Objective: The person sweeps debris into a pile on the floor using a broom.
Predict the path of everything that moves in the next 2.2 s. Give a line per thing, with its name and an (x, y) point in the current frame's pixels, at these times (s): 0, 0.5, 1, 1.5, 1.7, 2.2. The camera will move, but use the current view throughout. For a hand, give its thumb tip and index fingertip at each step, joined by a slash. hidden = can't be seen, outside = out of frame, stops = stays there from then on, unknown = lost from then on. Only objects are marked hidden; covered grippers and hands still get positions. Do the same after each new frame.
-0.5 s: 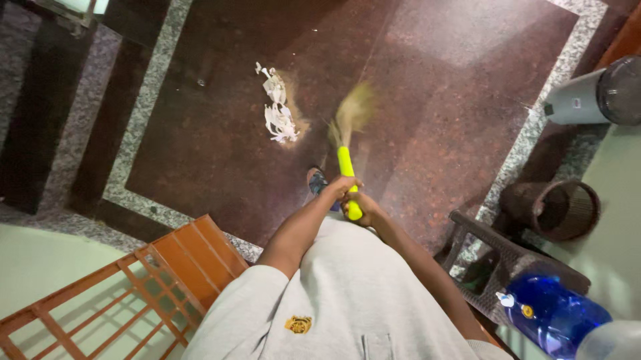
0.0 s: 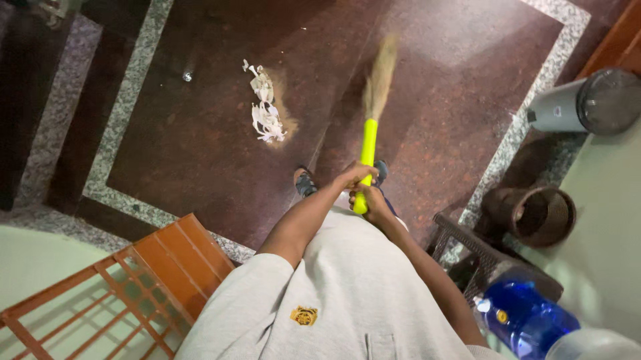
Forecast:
grass broom with neon yellow handle: (372, 123) (370, 130) (387, 80) (420, 80) (385, 69) (353, 31)
left hand: (376, 174)/(374, 175) (395, 149)/(392, 155) (418, 124)/(415, 126) (435, 110)/(428, 115) (409, 96)/(404, 104) (406, 58)/(401, 72)
right hand: (355, 187)/(355, 186) (378, 167)/(376, 168) (412, 150)/(410, 150) (412, 111)/(409, 114) (388, 103)/(385, 109) (400, 83)/(397, 88)

